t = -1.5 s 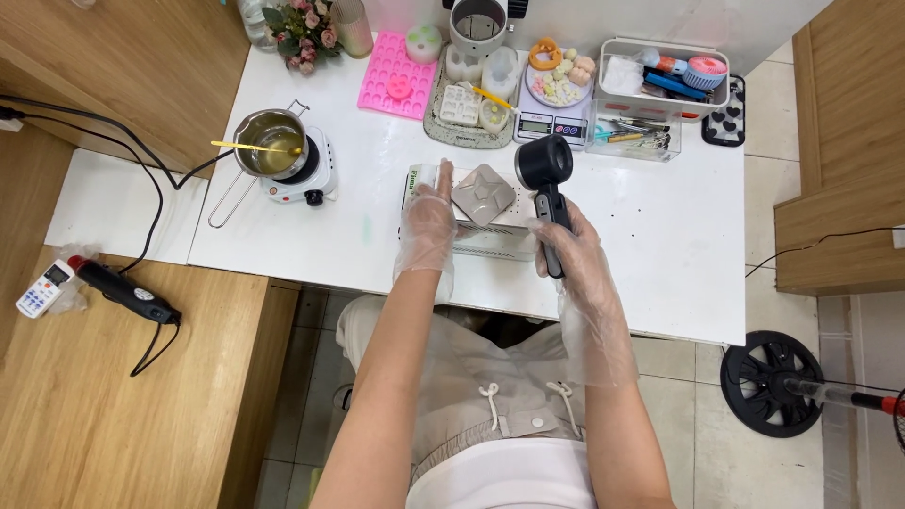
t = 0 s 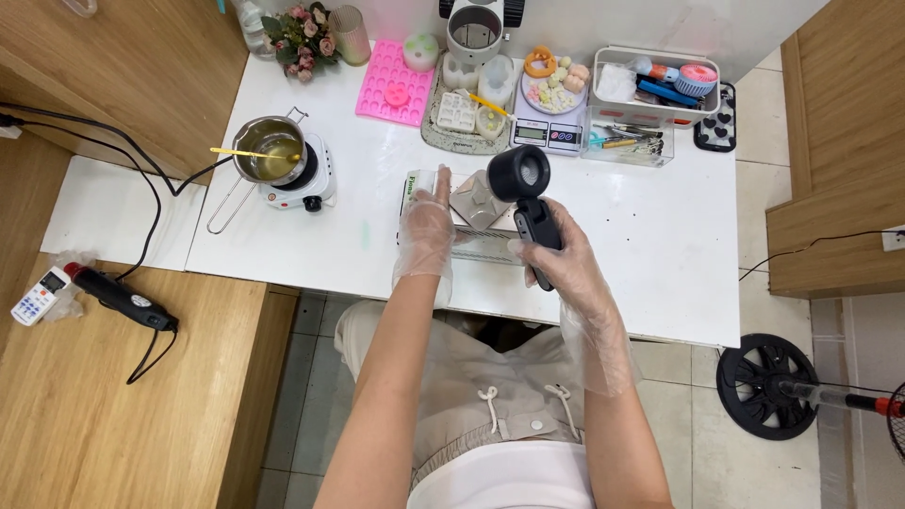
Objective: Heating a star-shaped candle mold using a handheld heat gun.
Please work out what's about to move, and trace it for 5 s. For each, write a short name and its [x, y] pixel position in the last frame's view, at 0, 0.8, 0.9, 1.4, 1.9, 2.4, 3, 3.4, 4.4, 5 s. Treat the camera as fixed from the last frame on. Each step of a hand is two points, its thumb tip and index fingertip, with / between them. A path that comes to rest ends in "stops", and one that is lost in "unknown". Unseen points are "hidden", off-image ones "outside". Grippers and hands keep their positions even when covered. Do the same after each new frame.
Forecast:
black handheld blower (heat gun): [529, 204] [508, 219] [508, 221] [526, 205] [516, 221] [524, 216] [531, 208] [500, 242] [523, 217] [538, 209]
right hand: [516, 246]/[526, 205] [506, 265]/[514, 220] [507, 266]/[513, 224] [517, 247]/[520, 205] [512, 256]/[513, 230] [513, 248]/[518, 224] [519, 250]/[528, 206] [504, 285]/[506, 240] [515, 255]/[518, 221] [529, 241]/[528, 222]

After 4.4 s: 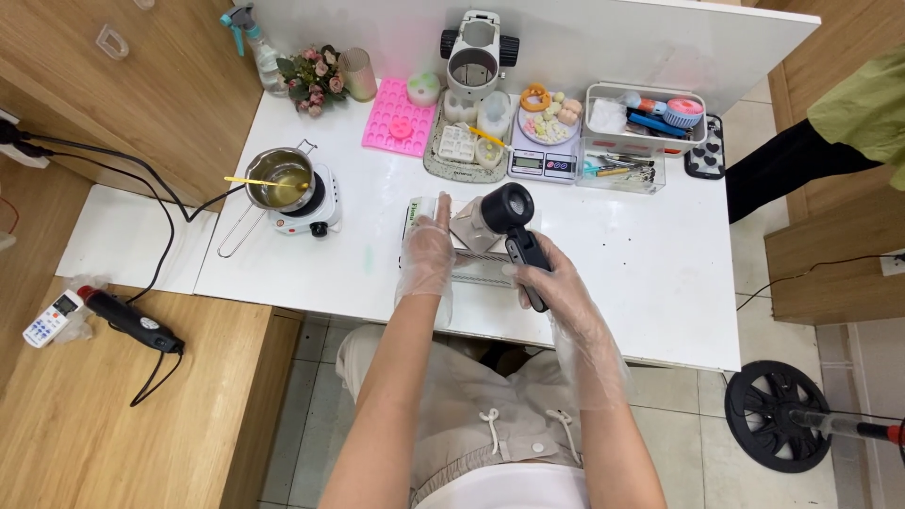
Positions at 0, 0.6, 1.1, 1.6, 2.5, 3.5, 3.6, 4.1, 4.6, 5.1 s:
black handheld blower (heat gun): [518, 235] [531, 227] [544, 224] [560, 221] [585, 215] [599, 227] [599, 228] [603, 225] [595, 225] [560, 222]
left hand: [452, 256]/[442, 193] [459, 262]/[438, 187] [459, 261]/[438, 188] [440, 268]/[422, 195] [379, 357]/[350, 348] [414, 410]/[392, 394] [413, 407]/[395, 397] [407, 395]/[393, 379] [391, 397]/[385, 362] [387, 383]/[387, 354]
right hand: [509, 270]/[513, 239] [523, 257]/[522, 239] [539, 249]/[529, 232] [555, 247]/[544, 227] [582, 238]/[569, 220] [591, 253]/[584, 231] [590, 253]/[585, 231] [591, 250]/[590, 228] [586, 250]/[581, 227] [557, 249]/[547, 227]

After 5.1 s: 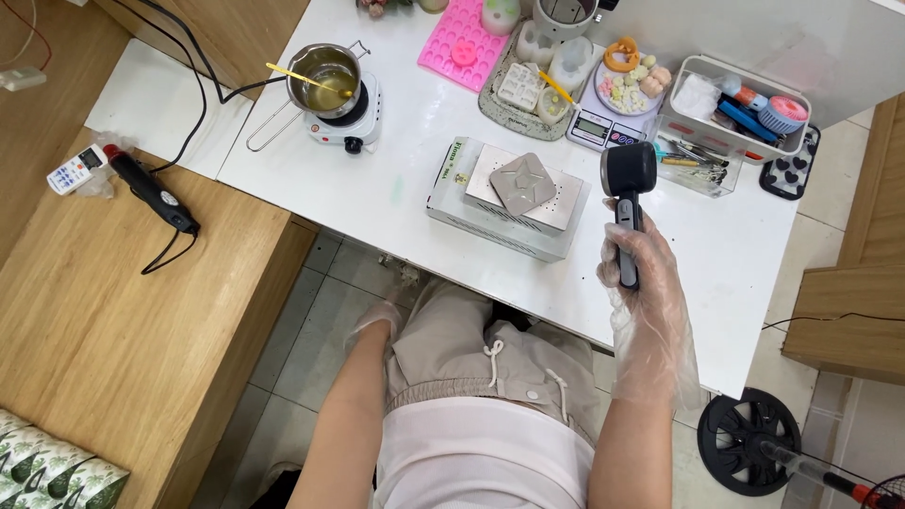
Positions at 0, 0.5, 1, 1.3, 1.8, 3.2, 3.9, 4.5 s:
black handheld blower (heat gun): [628, 201] [641, 203] [634, 203] [638, 203] [639, 204] [610, 201] [610, 203] [612, 191]
left hand: [390, 318]/[395, 289] [395, 315]/[398, 298] [394, 315]/[393, 301] [384, 334]/[385, 299] [414, 251]/[395, 231] [545, 221]/[500, 148] stops
right hand: [618, 230]/[609, 202] [627, 231]/[623, 206] [623, 230]/[619, 205] [626, 231]/[621, 206] [625, 232]/[619, 208] [592, 228]/[596, 213] [591, 231]/[598, 213] [593, 220]/[597, 209]

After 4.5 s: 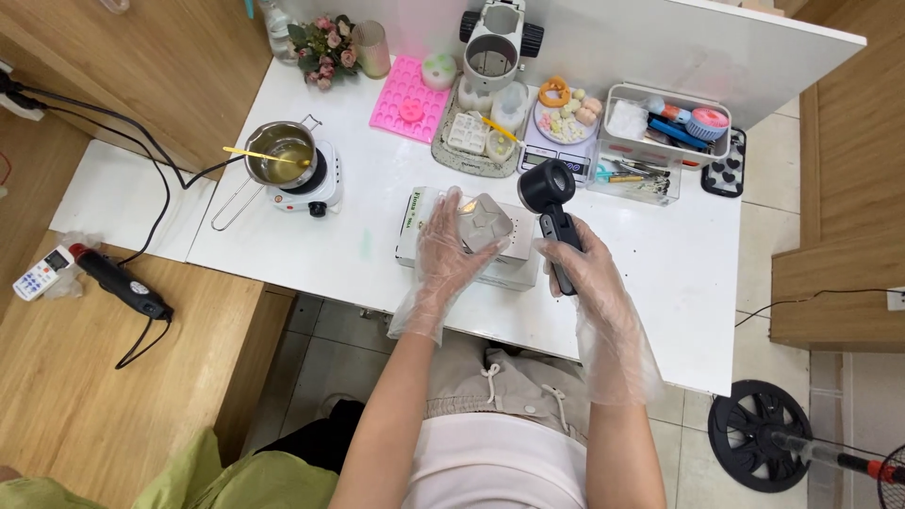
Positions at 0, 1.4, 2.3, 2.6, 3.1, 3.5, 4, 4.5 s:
black handheld blower (heat gun): [554, 215] [556, 208] [550, 212] [557, 213] [541, 221] [541, 222] [538, 231] [543, 221]
left hand: [502, 246]/[453, 189] [506, 260]/[456, 197] [408, 377]/[405, 379] [404, 371]/[401, 365] [366, 306]/[330, 302] [433, 259]/[416, 246] [422, 246]/[388, 213] [507, 266]/[452, 194]

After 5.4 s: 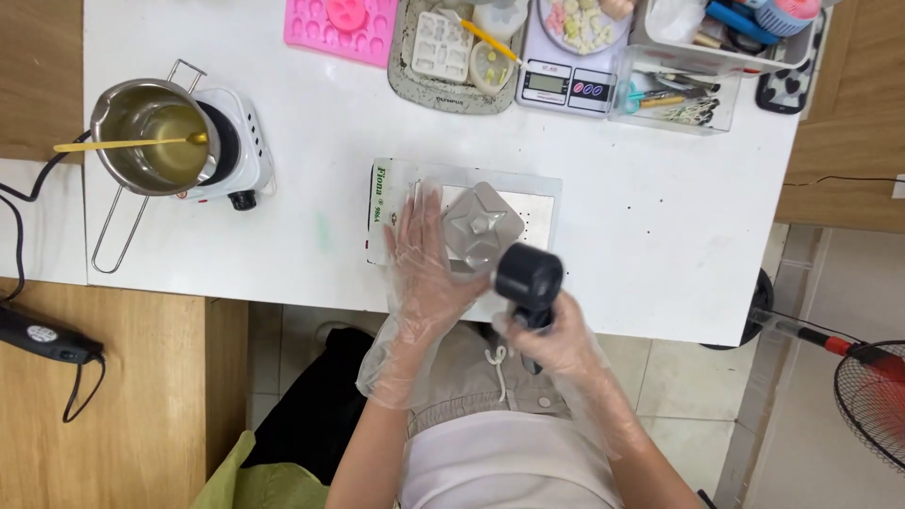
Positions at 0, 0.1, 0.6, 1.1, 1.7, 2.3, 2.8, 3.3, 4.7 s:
black handheld blower (heat gun): [532, 298] [571, 276] [516, 299] [551, 247] [545, 222] [539, 225] [534, 246] [539, 232] [548, 219]
left hand: [501, 273]/[429, 191] [505, 272]/[431, 190] [501, 268]/[436, 187] [504, 276]/[435, 197] [508, 268]/[446, 195] [500, 273]/[446, 204] [499, 283]/[452, 210] [492, 278]/[452, 205] [502, 276]/[453, 201]
right hand: [503, 325]/[510, 312] [533, 293]/[542, 281] [487, 326]/[496, 309] [534, 237]/[531, 266] [522, 256]/[522, 228] [538, 269]/[546, 228] [541, 293]/[536, 248] [537, 274]/[544, 225] [540, 263]/[549, 217]

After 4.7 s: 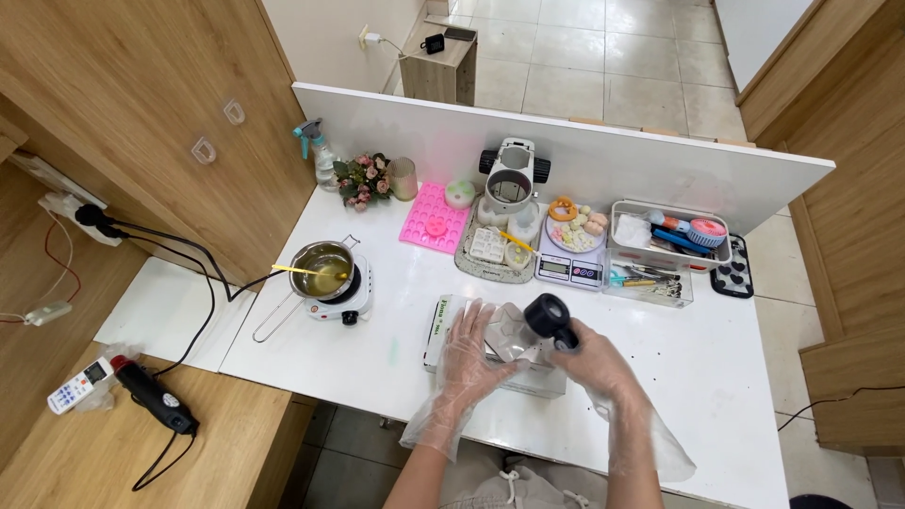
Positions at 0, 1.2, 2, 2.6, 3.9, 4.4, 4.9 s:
black handheld blower (heat gun): [556, 325] [800, 370] [566, 320] [559, 320] [571, 317] [555, 335] [552, 333]
right hand: [549, 356]/[557, 327] [767, 350]/[786, 350] [551, 346]/[567, 317] [546, 347]/[556, 326] [555, 339]/[569, 316] [549, 361]/[557, 332] [545, 361]/[554, 337]

